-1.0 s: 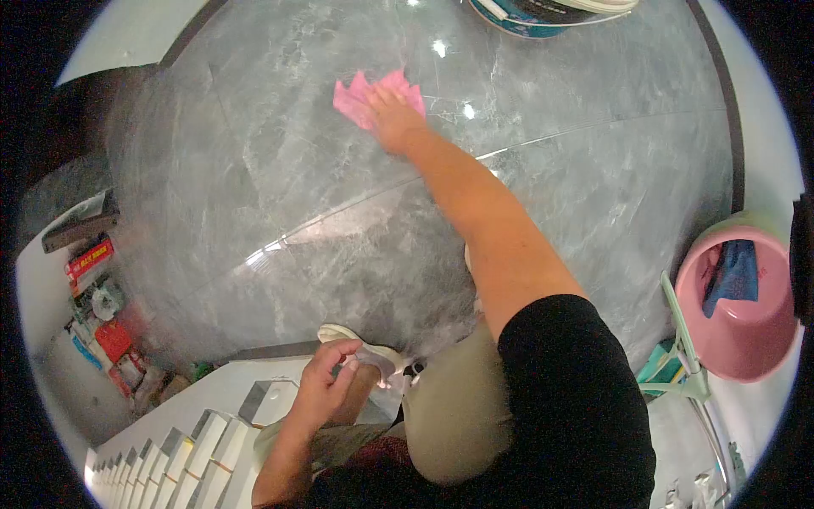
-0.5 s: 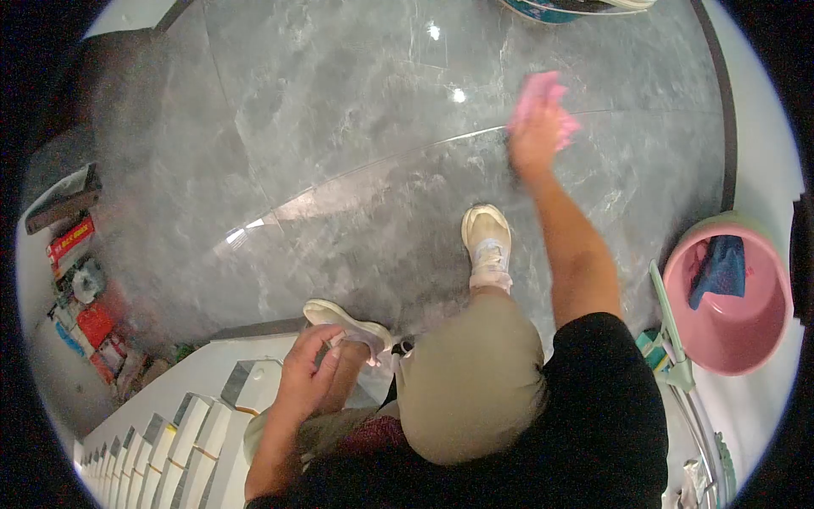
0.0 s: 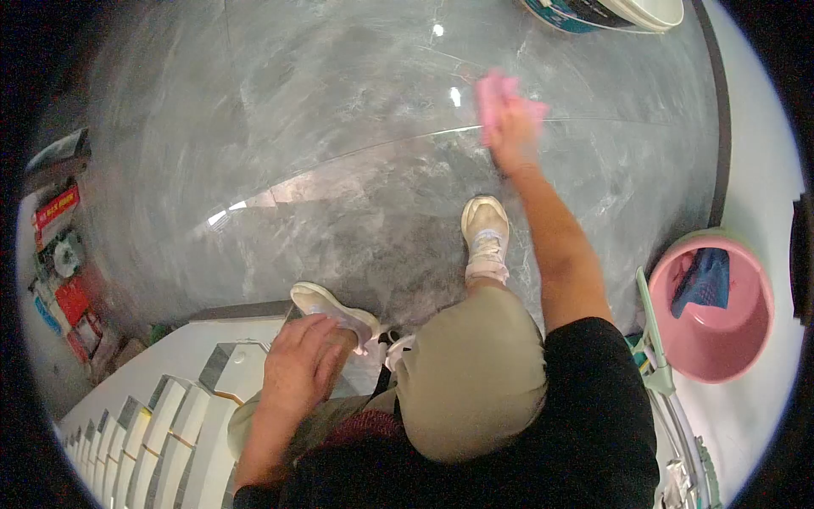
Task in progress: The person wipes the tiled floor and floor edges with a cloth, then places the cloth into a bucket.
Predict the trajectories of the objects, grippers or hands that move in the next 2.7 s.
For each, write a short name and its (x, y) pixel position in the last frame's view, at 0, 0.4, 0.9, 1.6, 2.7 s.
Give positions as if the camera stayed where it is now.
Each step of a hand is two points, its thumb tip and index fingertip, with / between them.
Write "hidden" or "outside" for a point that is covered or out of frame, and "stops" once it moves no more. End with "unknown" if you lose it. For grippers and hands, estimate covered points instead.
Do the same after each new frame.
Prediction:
pink cloth: (506, 102) (385, 74) (482, 20) hidden (607, 216)
white bucket with blue label: (600, 13) (600, 13) (600, 13) (600, 13) (602, 215)
left hand: (334, 351)/(333, 322) (352, 357)/(352, 329) (348, 348)/(345, 315) (352, 371)/(348, 340) (335, 341)/(331, 311)
right hand: (491, 123)/(499, 96) (388, 93)/(386, 73) (463, 39)/(464, 17) outside (551, 276)/(567, 270)

